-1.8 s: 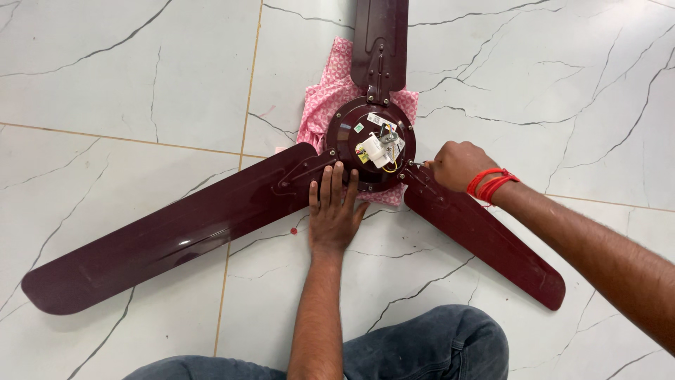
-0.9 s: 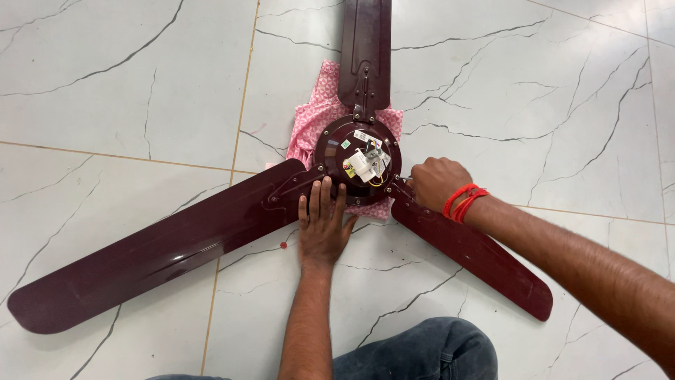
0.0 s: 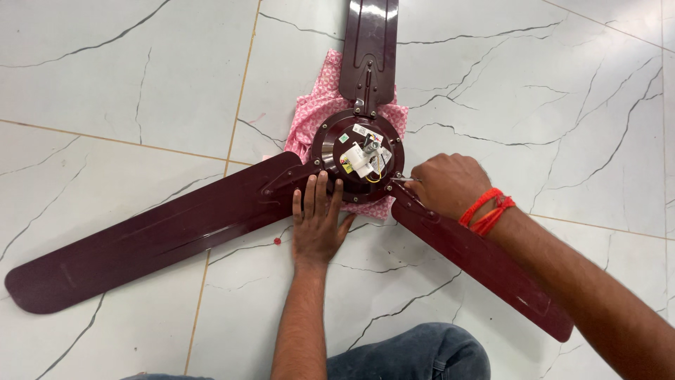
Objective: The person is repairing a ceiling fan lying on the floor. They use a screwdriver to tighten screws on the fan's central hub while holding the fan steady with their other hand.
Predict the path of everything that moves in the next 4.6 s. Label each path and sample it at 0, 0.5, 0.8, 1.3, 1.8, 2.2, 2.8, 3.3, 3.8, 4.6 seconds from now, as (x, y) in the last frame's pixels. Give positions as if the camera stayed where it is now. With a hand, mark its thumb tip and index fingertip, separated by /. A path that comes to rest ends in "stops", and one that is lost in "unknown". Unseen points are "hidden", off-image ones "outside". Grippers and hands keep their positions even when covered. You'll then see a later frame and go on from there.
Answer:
screwdriver with clear handle and red cap: (409, 180) (405, 186) (403, 188) (403, 186) (399, 186) (396, 187) (400, 187) (388, 187) stops
right hand: (412, 186)/(430, 193) (418, 187)/(427, 189) (419, 192)/(426, 190) (420, 189)/(426, 187) (415, 191)/(423, 189) (404, 190)/(418, 194) (407, 196)/(421, 195) (400, 200)/(407, 202) (391, 182)/(402, 177) (397, 194)/(404, 194)

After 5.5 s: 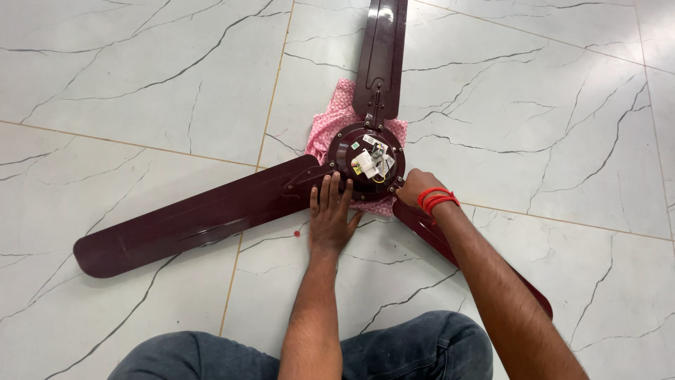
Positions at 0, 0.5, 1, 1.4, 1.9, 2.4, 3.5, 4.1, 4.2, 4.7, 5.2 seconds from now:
screwdriver with clear handle and red cap: (400, 187) (421, 177) (448, 174) (433, 177) (430, 178) (426, 171) (411, 181) (405, 184) stops
right hand: (398, 192)/(412, 191) (414, 178)/(420, 181) (444, 173)/(452, 165) (432, 178)/(446, 164) (428, 178)/(440, 165) (421, 175)/(440, 152) (412, 182)/(418, 180) (405, 187)/(412, 190) (406, 187)/(412, 192) stops

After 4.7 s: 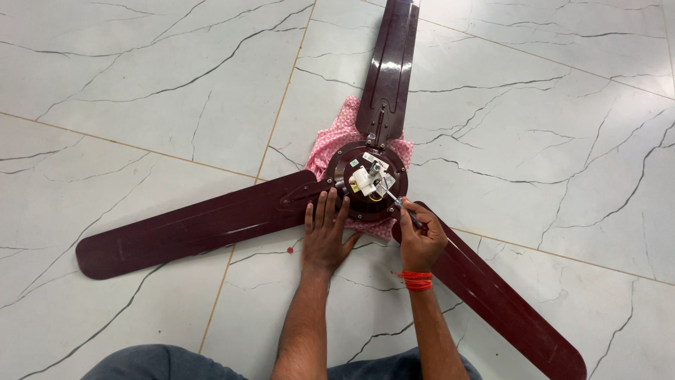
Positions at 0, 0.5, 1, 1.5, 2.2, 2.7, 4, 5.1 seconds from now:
screwdriver with clear handle and red cap: (403, 208) (402, 207) (401, 208) (397, 210) (392, 208) (412, 158) (414, 163) (401, 213)
right hand: (405, 210)/(408, 216) (402, 212)/(406, 219) (402, 213)/(406, 215) (396, 215)/(404, 214) (391, 216)/(400, 214) (378, 171)/(392, 168) (405, 179)/(404, 166) (400, 219)/(402, 212)

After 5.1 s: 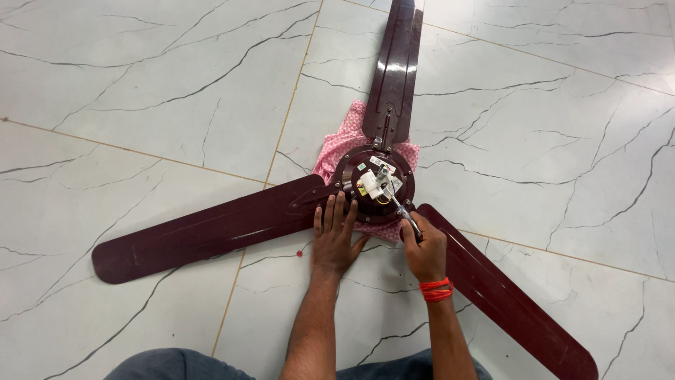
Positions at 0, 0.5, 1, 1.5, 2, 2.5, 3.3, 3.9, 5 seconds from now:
left hand: (371, 238)/(354, 200) (372, 239)/(355, 200) (372, 238)/(355, 200) (372, 239)/(354, 201) (374, 248)/(350, 200) (370, 250)/(365, 192) (364, 250)/(371, 198) (360, 250)/(372, 199) (362, 247)/(369, 194)
right hand: (404, 220)/(406, 213) (405, 221)/(406, 213) (404, 222)/(404, 215) (401, 221)/(402, 215) (400, 219)/(406, 213) (403, 227)/(406, 220) (407, 222)/(409, 219) (409, 221)/(414, 214) (398, 223)/(395, 243)

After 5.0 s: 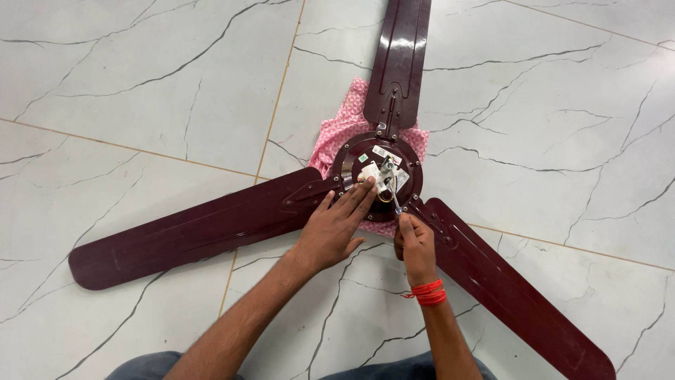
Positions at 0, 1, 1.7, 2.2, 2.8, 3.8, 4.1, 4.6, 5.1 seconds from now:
screwdriver with clear handle and red cap: (399, 209) (401, 206) (398, 203) (398, 209) (389, 204) (394, 206) (398, 202) (412, 201) (407, 209)
right hand: (403, 214)/(399, 235) (401, 210)/(403, 210) (396, 204)/(397, 200) (405, 203)/(395, 209) (389, 207)/(380, 209) (391, 212)/(390, 207) (397, 209)/(403, 203) (413, 207)/(413, 198) (403, 211)/(411, 204)

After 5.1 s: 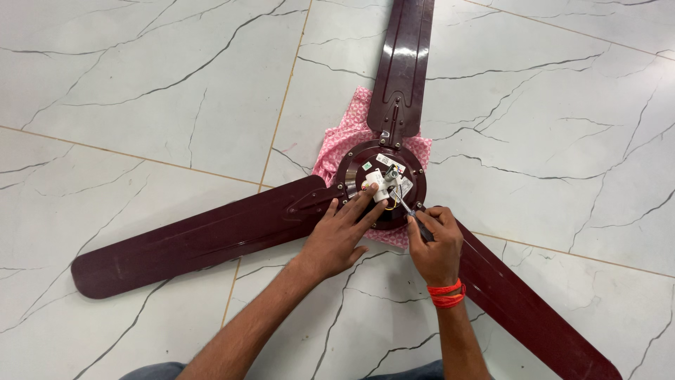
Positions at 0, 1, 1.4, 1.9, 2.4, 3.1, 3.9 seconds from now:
screwdriver with clear handle and red cap: (412, 215) (403, 208) (404, 212) (419, 205) (425, 193) (412, 182) (421, 173)
left hand: (368, 252)/(386, 201) (367, 253)/(387, 205) (365, 251)/(389, 208) (369, 251)/(389, 208) (391, 217)/(386, 179) (389, 173)/(389, 184) (380, 160)/(371, 186)
right hand: (409, 218)/(416, 211) (403, 215)/(404, 211) (414, 207)/(400, 215) (410, 209)/(410, 208) (417, 197)/(409, 212) (411, 181)/(405, 198) (433, 174)/(415, 205)

